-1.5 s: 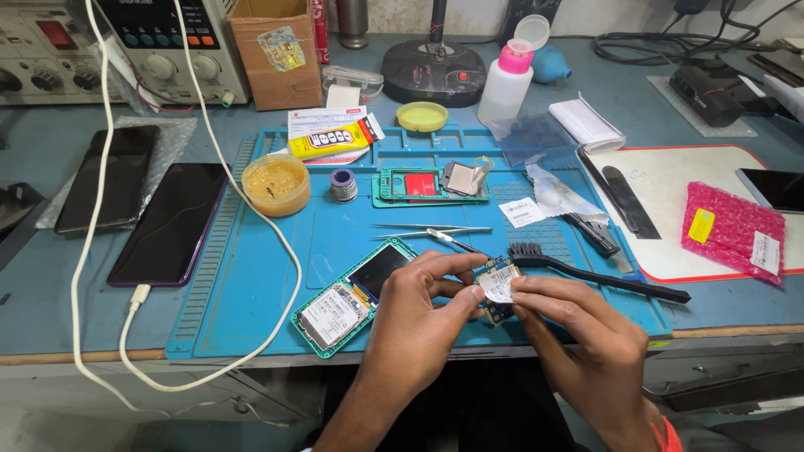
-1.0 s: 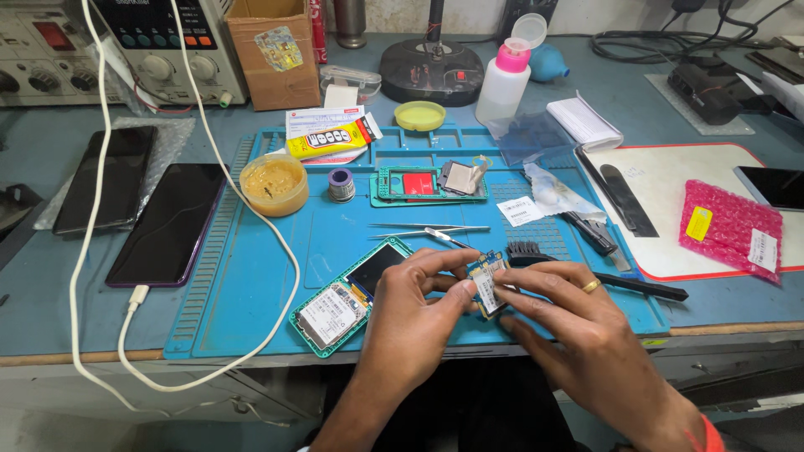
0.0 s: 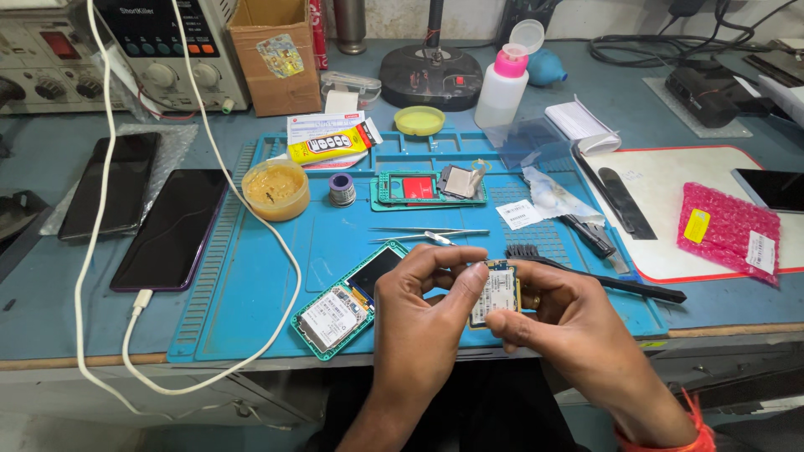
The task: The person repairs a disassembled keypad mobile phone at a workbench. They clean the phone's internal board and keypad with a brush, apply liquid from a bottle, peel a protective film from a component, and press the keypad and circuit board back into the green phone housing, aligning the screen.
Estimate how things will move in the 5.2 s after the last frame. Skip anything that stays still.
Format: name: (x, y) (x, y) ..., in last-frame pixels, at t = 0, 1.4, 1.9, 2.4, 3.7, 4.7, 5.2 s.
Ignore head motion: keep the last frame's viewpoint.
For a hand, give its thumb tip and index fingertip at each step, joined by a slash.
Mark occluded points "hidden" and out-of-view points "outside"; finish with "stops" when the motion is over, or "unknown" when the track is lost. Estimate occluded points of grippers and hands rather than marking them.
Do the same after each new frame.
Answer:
small circuit board with white label: (495, 293) (560, 275) (632, 160) (558, 155) stops
green phone housing with screen and board: (349, 300) (349, 300) (349, 300) (349, 300) (402, 250) (411, 253) (415, 251)
white printed sticker from the phone: (332, 318) (332, 318) (332, 318) (332, 318) (413, 292) (419, 297) (421, 311)
left hand: (485, 271)/(484, 254) (449, 269)/(464, 296) (390, 263)/(416, 288) (391, 333)/(366, 226) (383, 250)/(415, 242) (398, 254)/(437, 242) (413, 266)/(432, 234)
right hand: (493, 314)/(476, 278) (570, 267)/(566, 239) (644, 159)/(643, 141) (587, 103)/(594, 78) (437, 269)/(438, 250) (435, 289)/(435, 268) (428, 288)/(447, 279)

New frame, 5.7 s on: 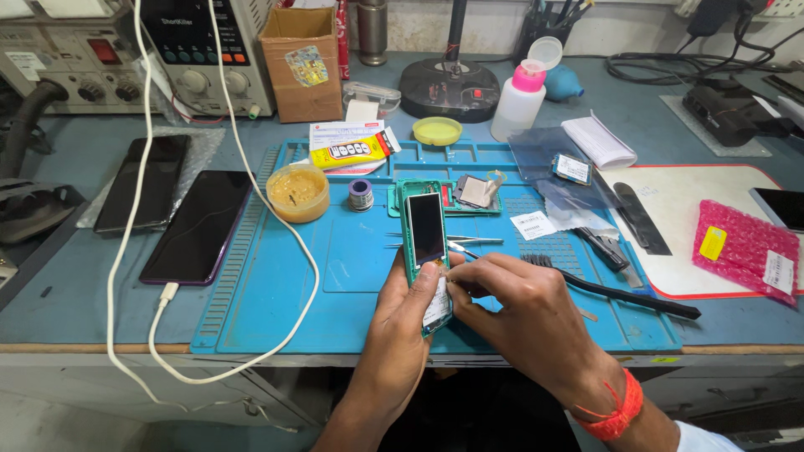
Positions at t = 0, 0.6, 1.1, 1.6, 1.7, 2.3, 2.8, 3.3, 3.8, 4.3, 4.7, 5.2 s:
white printed sticker from the phone: (437, 301) (440, 318) (437, 308) (440, 306) (441, 307) (435, 312) (434, 309) (437, 311) (435, 319) (436, 323) (435, 323) (431, 311)
left hand: (429, 264)/(451, 240) (440, 271)/(451, 236) (431, 270)/(443, 234) (431, 269)/(451, 243) (433, 271)/(452, 241) (428, 275)/(443, 240) (423, 268)/(442, 243) (429, 273)/(445, 241) (432, 280)/(448, 259) (434, 278)/(454, 264) (433, 277)/(450, 267) (424, 268)/(436, 248)
right hand: (451, 294)/(454, 278) (445, 295)/(459, 280) (447, 302)/(460, 290) (455, 293)/(454, 276) (455, 294)/(456, 280) (445, 293)/(461, 285) (447, 296)/(447, 269) (447, 294)/(450, 284) (442, 306)/(453, 294) (444, 311)/(452, 297) (447, 325)/(453, 309) (444, 321)/(445, 275)

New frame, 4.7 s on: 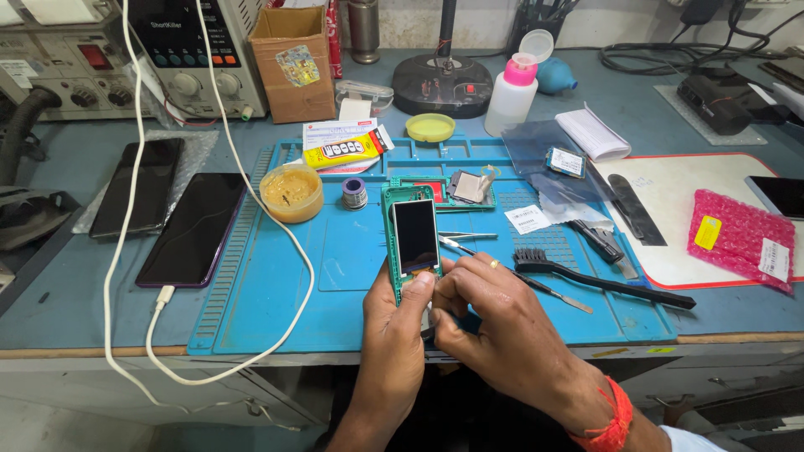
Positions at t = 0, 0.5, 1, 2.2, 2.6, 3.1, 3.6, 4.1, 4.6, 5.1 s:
green phone housing with screen and board: (413, 260) (405, 255) (406, 257) (401, 259) (400, 259) stops
white printed sticker from the phone: (426, 319) (421, 307) (424, 310) (419, 315) (419, 315) (415, 316) (413, 323) (415, 328) (416, 335) (473, 300)
left hand: (425, 273)/(442, 262) (415, 264)/(427, 245) (418, 269)/(425, 245) (408, 269)/(418, 249) (406, 269)/(414, 246) (401, 266)/(413, 246) (399, 267)/(411, 248) (400, 265)/(411, 246) (403, 266)/(414, 248) (414, 271)/(418, 246)
right hand: (439, 320)/(445, 305) (436, 316)/(435, 271) (436, 313)/(440, 303) (438, 333)/(429, 294) (444, 339)/(430, 299) (445, 337)/(436, 310) (446, 341)/(446, 334) (453, 345)/(441, 333) (454, 348)/(444, 327) (485, 311)/(493, 309)

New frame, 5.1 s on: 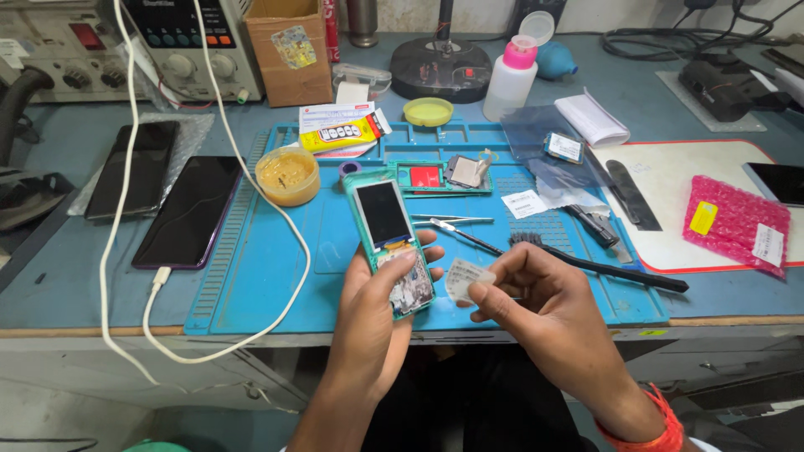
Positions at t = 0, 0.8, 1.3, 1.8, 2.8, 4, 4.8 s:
green phone housing with screen and board: (389, 242) (394, 273) stops
white printed sticker from the phone: (467, 280) (512, 269) (515, 272) (514, 266) (519, 266) (731, 139) (580, 150)
left hand: (408, 251)/(413, 226) (408, 289)/(344, 220) (406, 277)/(327, 215) (407, 274)/(341, 212) (412, 275)/(354, 213) (396, 265)/(365, 221) (393, 272)/(372, 230)
right hand: (479, 290)/(486, 289) (523, 277)/(531, 275) (524, 284)/(532, 282) (527, 284)/(532, 278) (533, 280)/(538, 278) (734, 153)/(736, 153) (597, 152)/(597, 157)

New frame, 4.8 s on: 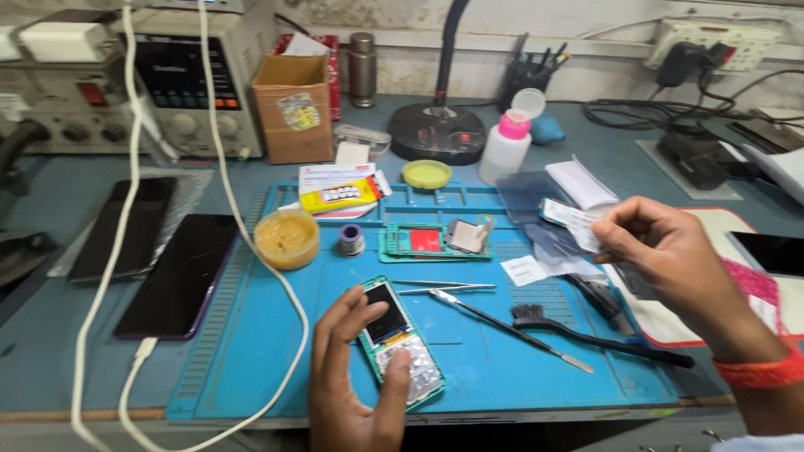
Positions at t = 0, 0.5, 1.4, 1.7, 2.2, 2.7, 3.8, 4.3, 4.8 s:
white printed sticker from the phone: (582, 227) (581, 234) (580, 239) (578, 242) (571, 250) (573, 258) (576, 257) (545, 181) (509, 157)
round yellow lid: (426, 173) (426, 173) (426, 173) (426, 173) (426, 173) hidden (480, 126) (446, 153) (446, 153)
left hand: (401, 357)/(380, 311) (396, 358)/(377, 314) (402, 361)/(383, 317) (402, 360)/(383, 318) (408, 355)/(387, 308) (484, 161)/(441, 92) (478, 130)/(437, 105) (463, 183)/(458, 143) (499, 160)/(495, 148)
right hand: (599, 231)/(598, 235) (593, 248)/(599, 244) (595, 254)/(597, 249) (599, 255)/(597, 252) (591, 263)/(587, 264) (588, 272)/(588, 271) (594, 274)/(592, 269) (560, 189)/(563, 190) (522, 160)/(525, 162)

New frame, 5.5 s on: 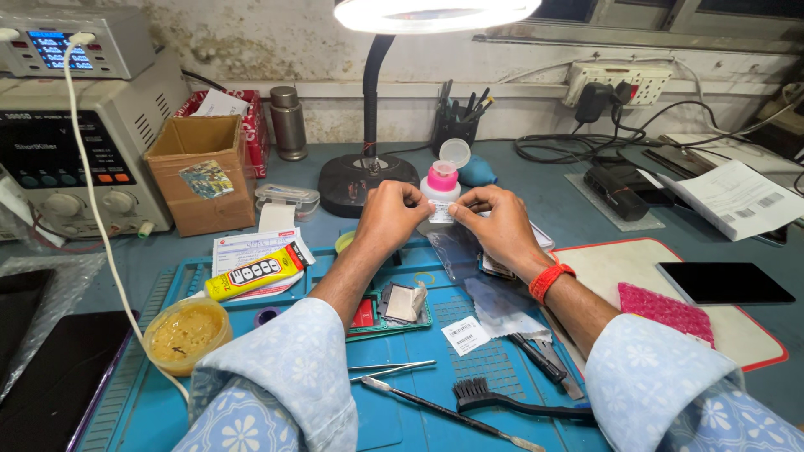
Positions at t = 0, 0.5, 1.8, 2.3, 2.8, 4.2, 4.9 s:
green phone housing with screen and board: hidden hidden hidden hidden hidden outside (329, 443)
white printed sticker from the phone: (441, 211) (441, 207) (441, 209) (441, 208) (440, 212) (432, 238) (432, 238)
white bottle with pink cap: (440, 197) (440, 197) (439, 201) (440, 201) (438, 202) (426, 234) (426, 234)
black cleaning brush: (530, 407) (530, 407) (530, 407) (530, 407) (530, 407) (541, 374) (535, 374)
left hand: (433, 207)/(423, 205) (437, 201)/(421, 203) (438, 216)/(434, 184) (438, 228)/(435, 181) (444, 225)/(430, 188) outside/(260, 431) outside/(281, 391)
right hand: (452, 210)/(458, 210) (446, 204)/(456, 207) (453, 206)/(453, 183) (441, 223)/(450, 184) (453, 203)/(447, 190) (508, 417)/(502, 385) (488, 414)/(490, 377)

